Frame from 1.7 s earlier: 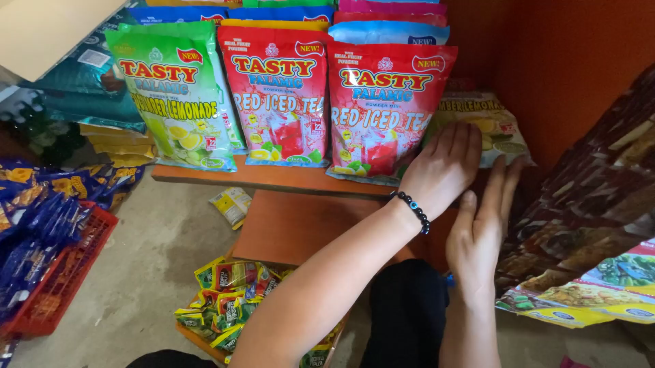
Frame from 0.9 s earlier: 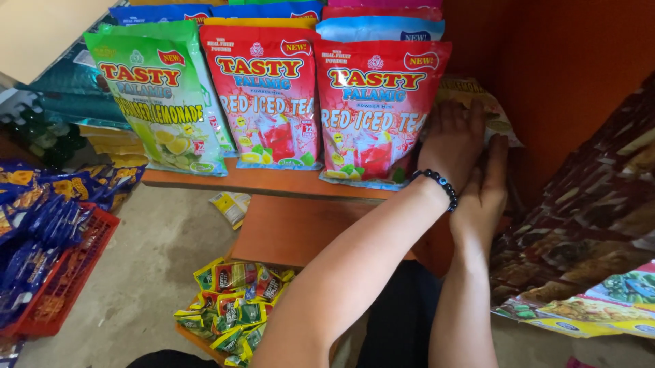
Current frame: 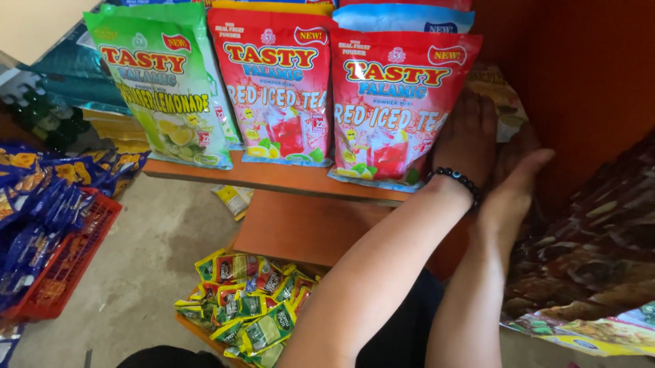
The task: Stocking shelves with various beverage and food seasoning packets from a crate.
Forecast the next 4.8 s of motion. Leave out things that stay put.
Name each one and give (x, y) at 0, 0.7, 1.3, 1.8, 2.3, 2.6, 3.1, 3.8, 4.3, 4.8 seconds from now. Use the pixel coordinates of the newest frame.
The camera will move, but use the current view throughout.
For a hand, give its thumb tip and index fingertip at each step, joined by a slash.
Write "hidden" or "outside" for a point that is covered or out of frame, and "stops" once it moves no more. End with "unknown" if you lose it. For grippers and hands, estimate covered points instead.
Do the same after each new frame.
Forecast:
green cucumber lemonade powder packet: (489, 100) (492, 113) (406, 247) hidden hidden hidden hidden hidden hidden hidden
yellow Tasty mango powder packet: (234, 199) (234, 199) (234, 199) (234, 199) (234, 199) (234, 199) (234, 199) (229, 209) (242, 203) (225, 217)
left hand: (487, 133)/(484, 94) (479, 136)/(481, 97) outside unknown
right hand: (547, 155)/(527, 129) (467, 264)/(479, 228) (375, 341)/(379, 323) (286, 356)/(284, 339) (254, 330)/(255, 315) (226, 289)/(229, 283) (232, 224)/(235, 223) (239, 206)/(245, 200) (247, 220)/(250, 212) (221, 209)/(234, 206)

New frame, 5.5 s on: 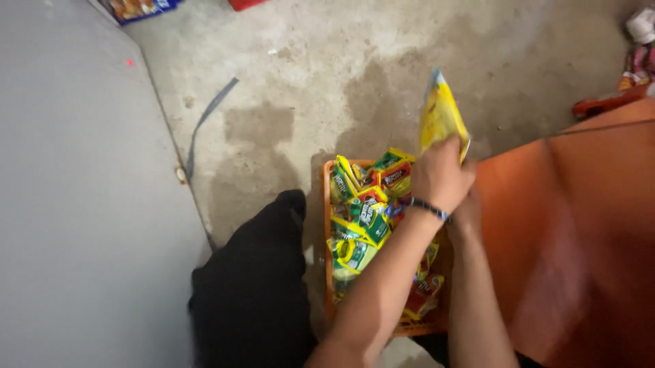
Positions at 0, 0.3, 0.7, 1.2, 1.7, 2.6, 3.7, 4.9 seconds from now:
yellow Tasty mango powder packet: (443, 125) (445, 224) (490, 319) (484, 322) (469, 297) (480, 345) (480, 353) (462, 330)
left hand: (469, 157)/(458, 149) (478, 254)/(472, 252) outside/(503, 366) (485, 322)/(490, 302) (466, 284)/(465, 270) (498, 358)/(495, 291) (494, 320)/(497, 305) (433, 244)/(443, 248)
right hand: (450, 179)/(447, 174) (482, 234)/(449, 234) (568, 353)/(502, 293) (567, 346)/(503, 295) (501, 346)/(498, 308) (524, 365)/(552, 343) (555, 350)/(532, 333) (506, 339)/(503, 309)

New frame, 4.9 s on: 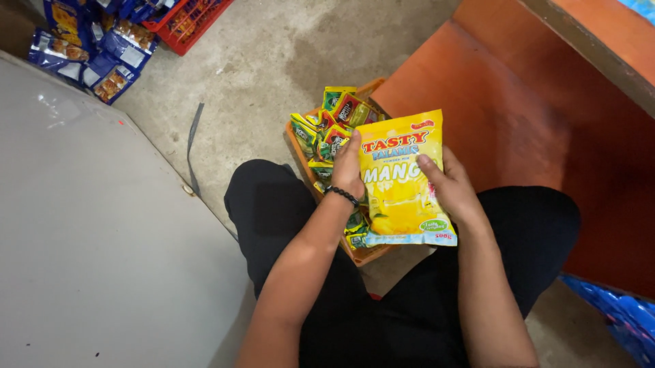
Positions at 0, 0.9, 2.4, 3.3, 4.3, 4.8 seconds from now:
yellow Tasty mango powder packet: (405, 179) (415, 181) (428, 168) (406, 193) (433, 191) (449, 181)
left hand: (355, 131)/(371, 133) (410, 193)/(410, 162) (406, 196)/(410, 184) (391, 146)/(394, 149) (424, 142)/(432, 148) (447, 160)/(454, 157)
right hand: (421, 157)/(420, 143) (464, 143)/(450, 138) (446, 169)/(441, 156) (438, 170)/(424, 170) (464, 197)/(453, 195) (463, 193)/(466, 180)

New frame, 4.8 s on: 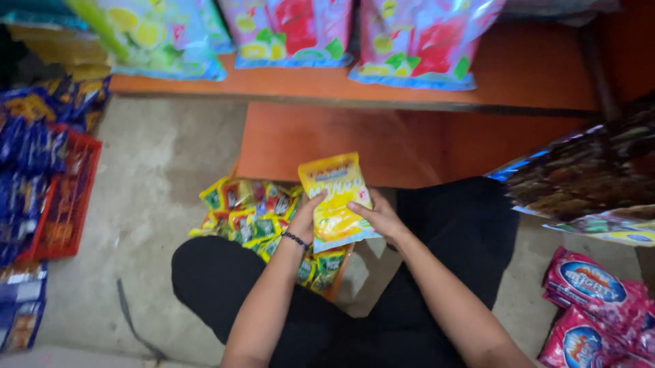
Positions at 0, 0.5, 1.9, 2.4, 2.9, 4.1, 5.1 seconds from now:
yellow Tasty mango powder packet: (339, 201) (331, 220) (329, 223) (325, 231) (303, 232) outside outside
left hand: (324, 190)/(330, 182) (314, 212)/(320, 203) (317, 210)/(315, 204) (310, 223)/(313, 214) (267, 229)/(279, 201) (561, 54)/(555, 27) (555, 62)/(566, 15)
right hand: (350, 204)/(351, 191) (343, 203)/(342, 196) (340, 203)/(340, 197) (348, 194)/(332, 194) (348, 269)/(336, 197) outside (621, 21)/(576, 12)

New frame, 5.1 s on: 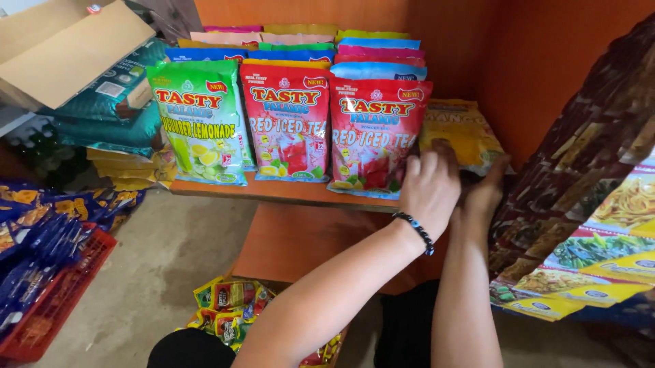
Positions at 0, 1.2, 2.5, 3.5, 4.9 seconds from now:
yellow Tasty mango powder packet: (460, 135) (460, 119) (448, 110) (451, 110) (424, 129)
left hand: (446, 178)/(446, 149) (456, 134)/(460, 107) (446, 147)/(452, 116) (444, 154)/(453, 124) (255, 324)/(241, 311)
right hand: (501, 156)/(477, 148) (480, 168)/(505, 146) (473, 81)/(476, 75) (445, 92)/(446, 82) (264, 302)/(266, 291)

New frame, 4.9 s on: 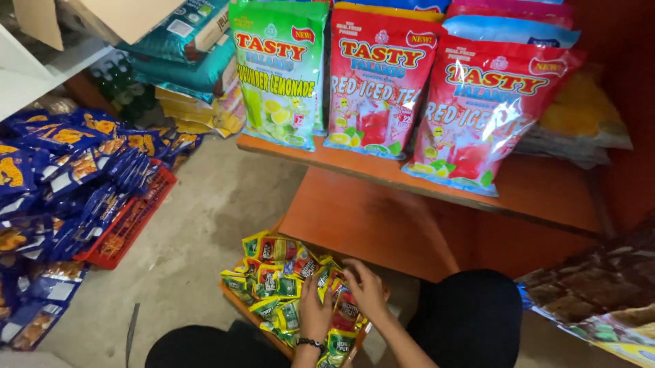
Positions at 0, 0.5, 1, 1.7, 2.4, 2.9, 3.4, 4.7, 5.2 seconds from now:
orange crate of seasoning sachets: (299, 296) (299, 296) (319, 277) (320, 277) (316, 291) (299, 275) (290, 259) (313, 250) (335, 267)
left hand: (330, 291)/(316, 275) (333, 319)/(327, 314) (334, 318)/(329, 316) (342, 302)/(329, 297) (273, 247)/(254, 238) (275, 237)/(260, 235) (276, 229)/(266, 228) (297, 229)/(300, 218) (299, 229)/(300, 221)
right hand: (345, 273)/(347, 262) (343, 320)/(338, 312) (342, 312)/(338, 303) (348, 321)/(344, 306) (371, 287)/(382, 278) unknown

